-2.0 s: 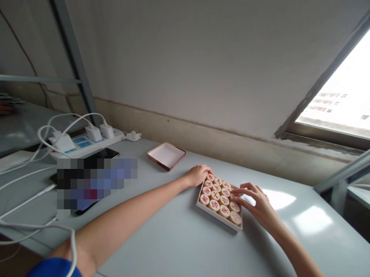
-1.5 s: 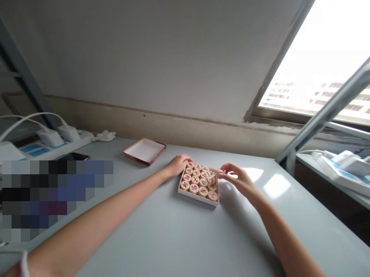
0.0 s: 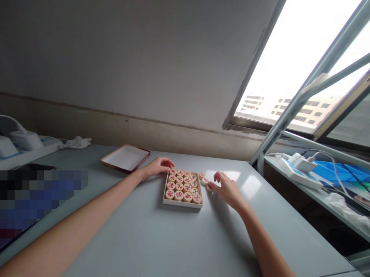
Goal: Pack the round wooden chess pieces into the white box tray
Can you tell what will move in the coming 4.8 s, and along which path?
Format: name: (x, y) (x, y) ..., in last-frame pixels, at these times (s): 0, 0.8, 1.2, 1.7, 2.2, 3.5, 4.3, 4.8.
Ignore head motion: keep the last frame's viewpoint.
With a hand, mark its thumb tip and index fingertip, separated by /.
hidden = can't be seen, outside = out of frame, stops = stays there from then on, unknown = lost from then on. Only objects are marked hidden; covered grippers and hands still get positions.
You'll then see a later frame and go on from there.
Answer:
round wooden chess piece, red character: (209, 187) hidden hidden (226, 182) (226, 182) hidden hidden hidden
round wooden chess piece, red character: (197, 199) (197, 199) (203, 190) (231, 191) (231, 189) (231, 189) (231, 189) hidden
round wooden chess piece, red character: (187, 188) (187, 188) (187, 188) (187, 188) (187, 188) (187, 188) (212, 181) hidden
right hand: (210, 180)/(214, 182) (208, 182)/(205, 175) (204, 193)/(204, 190) (228, 187)/(229, 183) (189, 176)/(185, 173) (216, 178)/(212, 171) (213, 183)/(208, 178) (192, 202)/(184, 196)

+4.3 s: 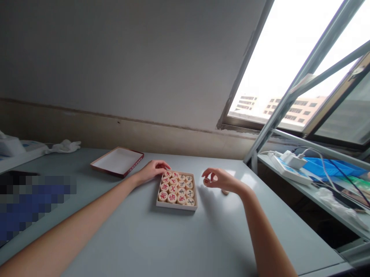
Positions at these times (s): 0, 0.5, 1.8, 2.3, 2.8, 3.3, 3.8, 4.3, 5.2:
round wooden chess piece, red character: (175, 175) (175, 175) (175, 175) (201, 184) (220, 191) hidden hidden hidden hidden
round wooden chess piece, red character: (174, 182) (174, 182) (174, 182) (174, 182) (174, 182) (174, 182) (171, 184) (207, 176) hidden
right hand: (207, 183)/(203, 179) (186, 204)/(178, 198) (192, 175)/(190, 169) unknown

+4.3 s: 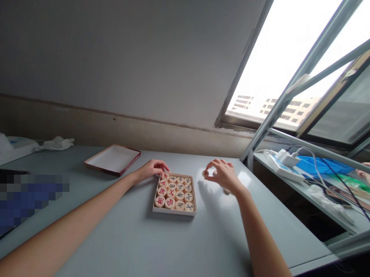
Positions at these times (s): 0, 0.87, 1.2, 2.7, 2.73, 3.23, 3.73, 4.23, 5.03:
round wooden chess piece, red character: (171, 193) (171, 190) (212, 178) hidden hidden hidden hidden hidden hidden
round wooden chess piece, red character: (170, 202) (170, 202) (170, 202) (220, 187) (221, 187) (223, 188) hidden hidden hidden
right hand: (205, 176)/(207, 172) (175, 197)/(169, 189) (212, 182)/(210, 177) (222, 192)/(219, 184) (221, 192)/(218, 184) (224, 165)/(224, 161) (224, 165)/(218, 166) (210, 172)/(214, 162) (205, 173)/(205, 165)

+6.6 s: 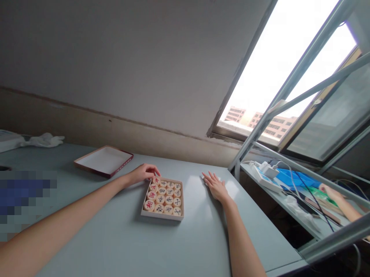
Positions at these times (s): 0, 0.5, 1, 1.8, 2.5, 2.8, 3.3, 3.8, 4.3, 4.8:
round wooden chess piece, red character: (154, 188) (154, 188) (154, 188) (154, 188) (154, 188) (154, 190) (204, 184) hidden hidden hidden
round wooden chess piece, red character: (152, 195) (152, 195) (152, 195) (152, 195) (152, 195) (152, 195) (152, 195) (152, 195) (153, 193) (215, 190)
right hand: (206, 179)/(203, 173) (214, 181)/(212, 175) (163, 185)/(155, 177) (203, 174)/(198, 172) (158, 198)/(151, 188) (157, 199)/(151, 190) (204, 184)/(205, 184) (163, 192)/(156, 182) (156, 190)/(153, 181) (215, 191)/(211, 189)

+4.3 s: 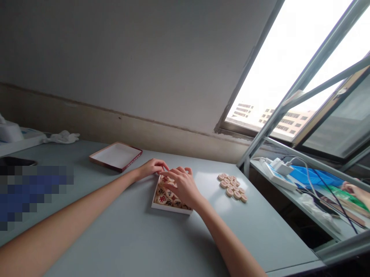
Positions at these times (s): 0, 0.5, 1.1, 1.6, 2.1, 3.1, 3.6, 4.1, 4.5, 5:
round wooden chess piece, red character: (162, 187) (224, 186) hidden hidden hidden hidden hidden hidden hidden hidden
round wooden chess piece, red character: (162, 199) (162, 199) (162, 199) (164, 197) (218, 183) hidden hidden hidden hidden hidden
right hand: (165, 184)/(162, 176) (224, 186)/(220, 185) (217, 184)/(212, 181) (160, 205)/(157, 198) (217, 185)/(216, 184) (212, 177)/(213, 168) (226, 167)/(228, 160) (246, 174)/(248, 171) (253, 176)/(250, 176) (250, 174)/(245, 173)

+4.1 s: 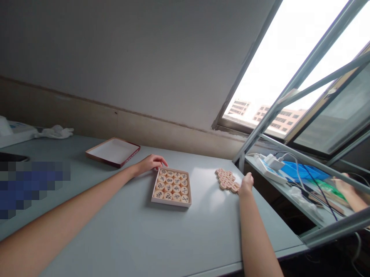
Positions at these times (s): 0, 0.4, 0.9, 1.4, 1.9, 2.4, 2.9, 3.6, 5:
right hand: (241, 169)/(242, 166) (247, 171)/(245, 171) (245, 169)/(240, 168) (229, 167)/(224, 169) (225, 168)/(223, 165) (213, 165)/(211, 161) (183, 174)/(182, 175) (183, 178)/(185, 175) (208, 167)/(206, 164)

